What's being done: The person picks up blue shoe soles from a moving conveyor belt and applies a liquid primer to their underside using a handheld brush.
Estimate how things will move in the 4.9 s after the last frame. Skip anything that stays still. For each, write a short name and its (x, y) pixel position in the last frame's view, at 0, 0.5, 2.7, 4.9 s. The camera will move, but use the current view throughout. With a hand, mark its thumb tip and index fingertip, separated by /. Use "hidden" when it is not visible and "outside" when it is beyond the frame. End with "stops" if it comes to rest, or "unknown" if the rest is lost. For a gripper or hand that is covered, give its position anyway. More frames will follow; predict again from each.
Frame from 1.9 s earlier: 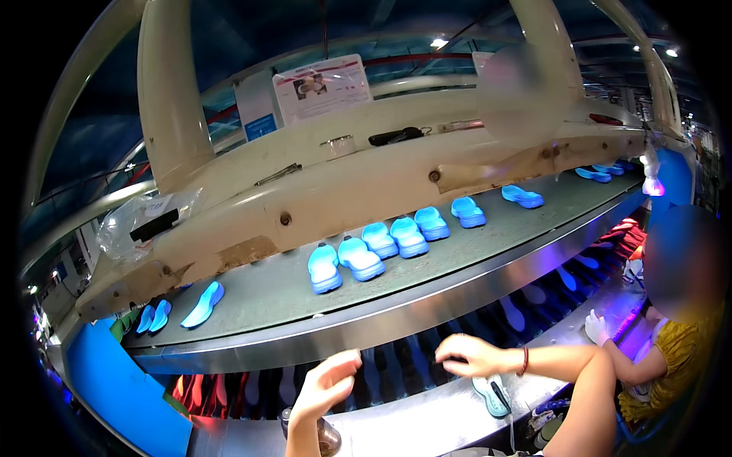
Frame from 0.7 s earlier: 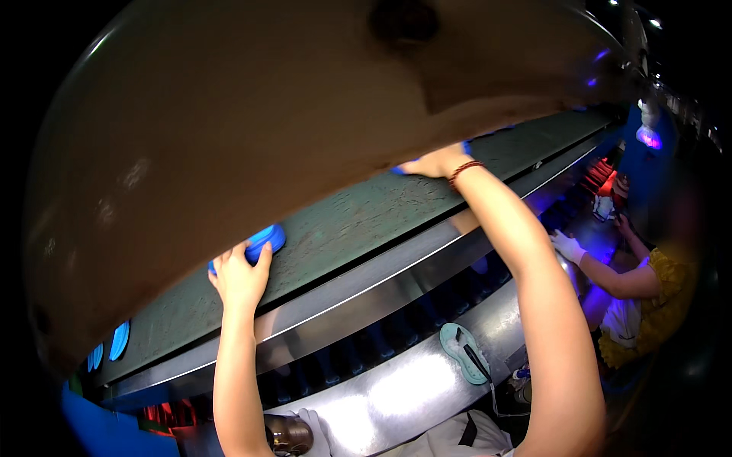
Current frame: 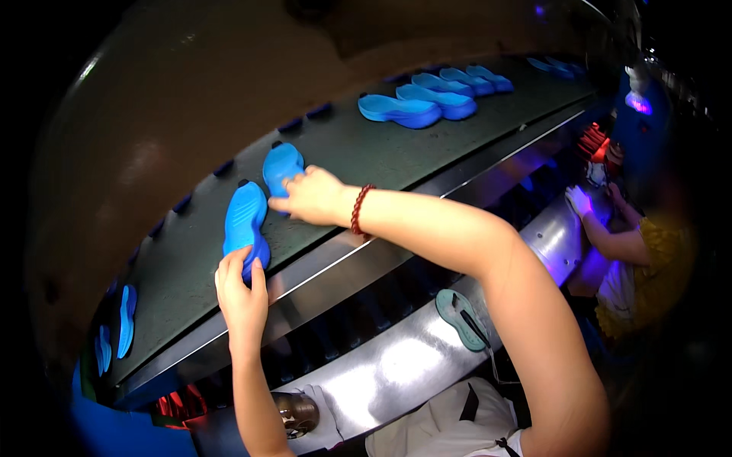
blue shoe sole: (245, 226) (235, 237) (344, 411) (344, 411)
blue shoe sole: (282, 171) (377, 117) (347, 155) (347, 155)
right hand: (294, 216)/(278, 204) (420, 134)/(396, 125) (659, 331)/(664, 331) (624, 403)/(628, 367)

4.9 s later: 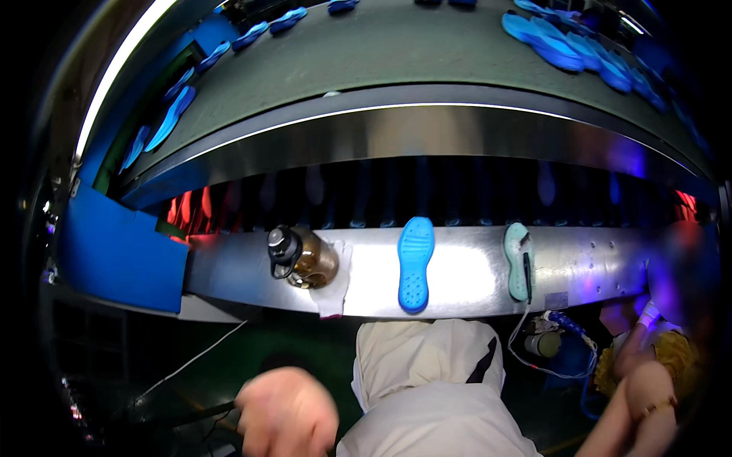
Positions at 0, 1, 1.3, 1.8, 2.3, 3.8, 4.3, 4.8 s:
blue shoe sole: (415, 264) (406, 283) (435, 303) (411, 290) (452, 280) (437, 281) (417, 246) (398, 238)
black-handled brush with tube: (527, 270) (530, 255) (540, 246) (548, 255) (490, 261) (479, 313) (478, 312) (487, 301)
left hand: (319, 441)/(290, 437) (389, 307)/(410, 295) (440, 305)/(457, 308) (389, 262)/(434, 269) (405, 258)/(464, 265) (386, 256)/(449, 256) (351, 244)/(431, 224) (333, 239)/(408, 213)
right hand: (684, 390)/(694, 358) (544, 265)/(540, 257) (530, 240)/(530, 238) (548, 246)/(542, 245) (489, 262)/(485, 250) (468, 320)/(460, 305) (466, 319)/(462, 308) (477, 309)/(476, 295)

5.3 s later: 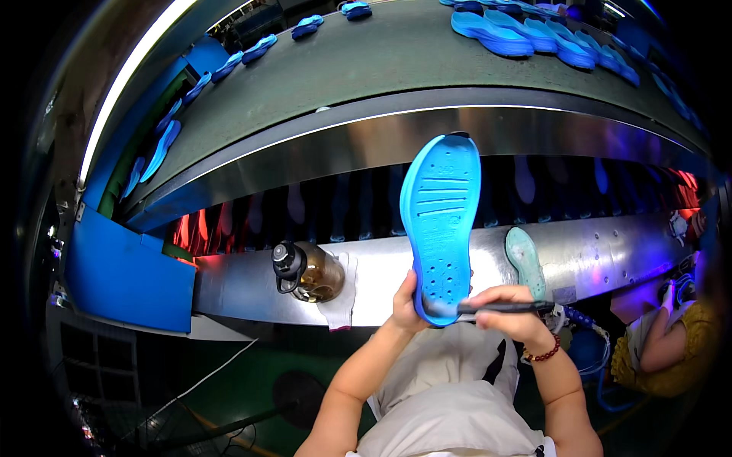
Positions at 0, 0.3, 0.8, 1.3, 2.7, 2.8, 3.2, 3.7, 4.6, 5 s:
blue shoe sole: (441, 228) (482, 253) (464, 289) (445, 288) (410, 258) (406, 252) (437, 229) (446, 226) (477, 299) (464, 275)
black-handled brush with tube: (492, 307) (493, 324) (514, 315) (511, 331) (502, 305) (494, 326) (489, 304) (493, 304) (515, 340) (518, 308)
left hand: (398, 263)/(447, 245) (440, 271)/(466, 268) (437, 285)/(457, 282) (396, 277)/(427, 273) (353, 242)/(415, 221) (349, 240)/(414, 218) (389, 259)/(440, 235) (400, 251)/(441, 234) (455, 281)/(466, 286) (425, 270)/(450, 268)
right hand: (478, 318)/(471, 306) (483, 334)/(472, 324) (504, 324)/(496, 317) (503, 341)/(496, 331) (490, 316)/(486, 301) (482, 339)/(474, 326) (481, 314)/(479, 298) (483, 312)/(479, 299) (504, 340)/(491, 337) (509, 320)/(499, 306)

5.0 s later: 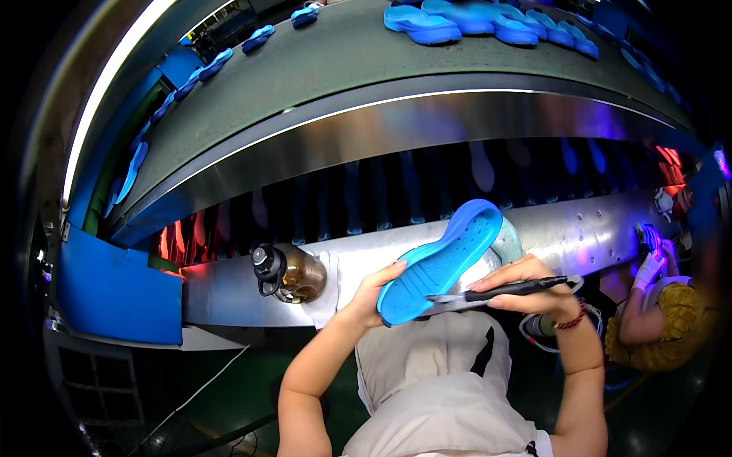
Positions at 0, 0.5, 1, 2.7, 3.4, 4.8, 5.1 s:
blue shoe sole: (441, 262) (443, 259) (287, 184) (153, 143) stops
blue shoe sole: (421, 24) (421, 24) (421, 24) (428, 271) (437, 260) (419, 225) (421, 221)
black-handled brush with tube: (499, 291) (489, 235) (519, 253) (534, 241) (471, 284) (529, 284) (531, 285)
left hand: (403, 260)/(429, 257) (411, 260)/(439, 254) (230, 231)/(281, 190) (416, 271)/(443, 263) (402, 247)/(445, 243) (361, 230)/(436, 200) (361, 227)/(437, 196)
right hand: (491, 304)/(479, 291) (481, 235)/(482, 226) (533, 247)/(520, 243) (532, 241)/(528, 232) (460, 283)/(456, 275) (499, 300)/(497, 286) (510, 298)/(508, 283)

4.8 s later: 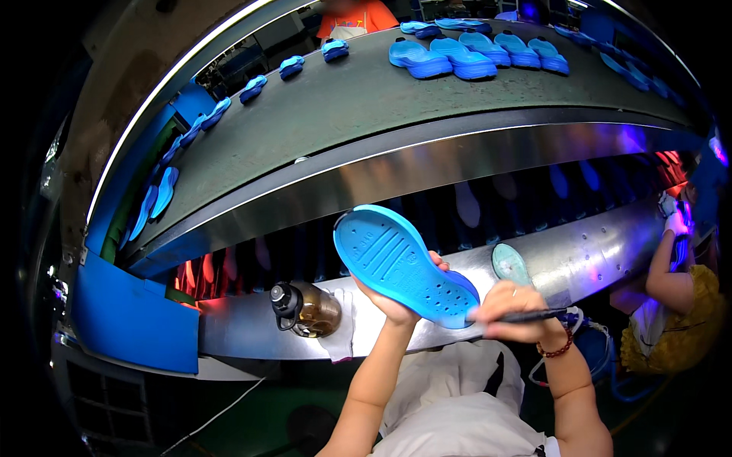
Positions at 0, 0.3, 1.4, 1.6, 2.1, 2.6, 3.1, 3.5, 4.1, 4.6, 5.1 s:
blue shoe sole: (403, 266) (404, 262) (494, 271) (494, 294) (473, 304) (459, 294) (443, 304) (427, 302) (427, 288) (419, 276) (443, 248)
black-handled brush with tube: (511, 316) (514, 317) (513, 324) (530, 345) (536, 329) (531, 298) (500, 295) (494, 323) (498, 335) (489, 331) (486, 333)
left hand: (348, 274)/(415, 242) (347, 271)/(415, 238) (448, 295)/(470, 285) (459, 303)/(477, 301) (440, 298)/(462, 296) (414, 287)/(444, 285) (401, 281)/(456, 271) (377, 280)/(438, 264) (368, 273)/(426, 256) (357, 269)/(418, 253) (410, 280)/(446, 257)
right hand: (482, 333)/(477, 321) (493, 331)/(489, 317) (499, 340)/(492, 328) (513, 360)/(503, 352) (527, 342)/(519, 333) (525, 312)/(520, 300) (486, 299)/(484, 290) (477, 336)/(475, 328) (478, 346)/(469, 333) (480, 337)/(472, 326) (479, 335)/(478, 323)

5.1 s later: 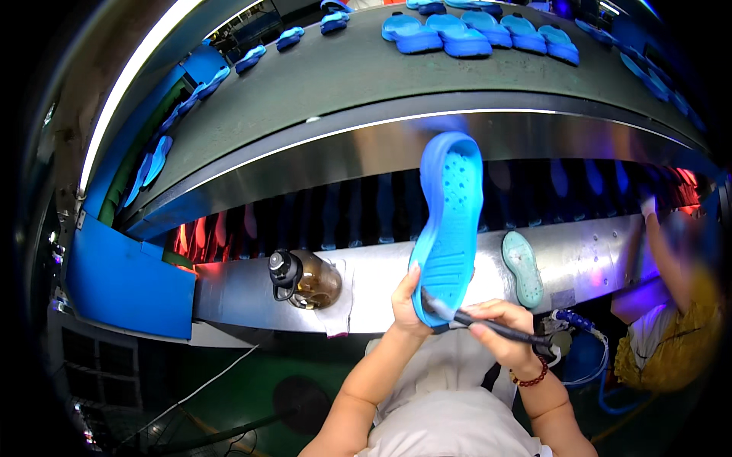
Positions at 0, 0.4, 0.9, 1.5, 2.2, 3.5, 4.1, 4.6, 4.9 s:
blue shoe sole: (447, 228) (458, 219) (477, 239) (481, 290) (475, 255) (182, 144) (182, 138) stops
blue shoe sole: (411, 33) (411, 33) (411, 33) (411, 33) (411, 33) (411, 33) (411, 33) (405, 22) (438, 20)
black-handled brush with tube: (483, 324) (495, 326) (489, 355) (522, 330) (490, 260) (537, 240) (544, 255) (543, 262) (537, 265)
left hand: (408, 259)/(449, 238) (412, 250)/(451, 232) (426, 244)/(467, 244) (457, 277)/(473, 284) (451, 260)/(465, 257) (167, 192)/(188, 151) (452, 57)/(401, 22) (429, 51)/(408, 43) (457, 62)/(450, 48)
right hand: (476, 326)/(476, 313) (478, 331)/(476, 316) (472, 357)/(469, 346) (506, 332)/(495, 326) (474, 250)/(477, 267) (565, 235)/(544, 235) (568, 250)/(550, 251) (563, 258)/(547, 258) (558, 262)/(541, 261)

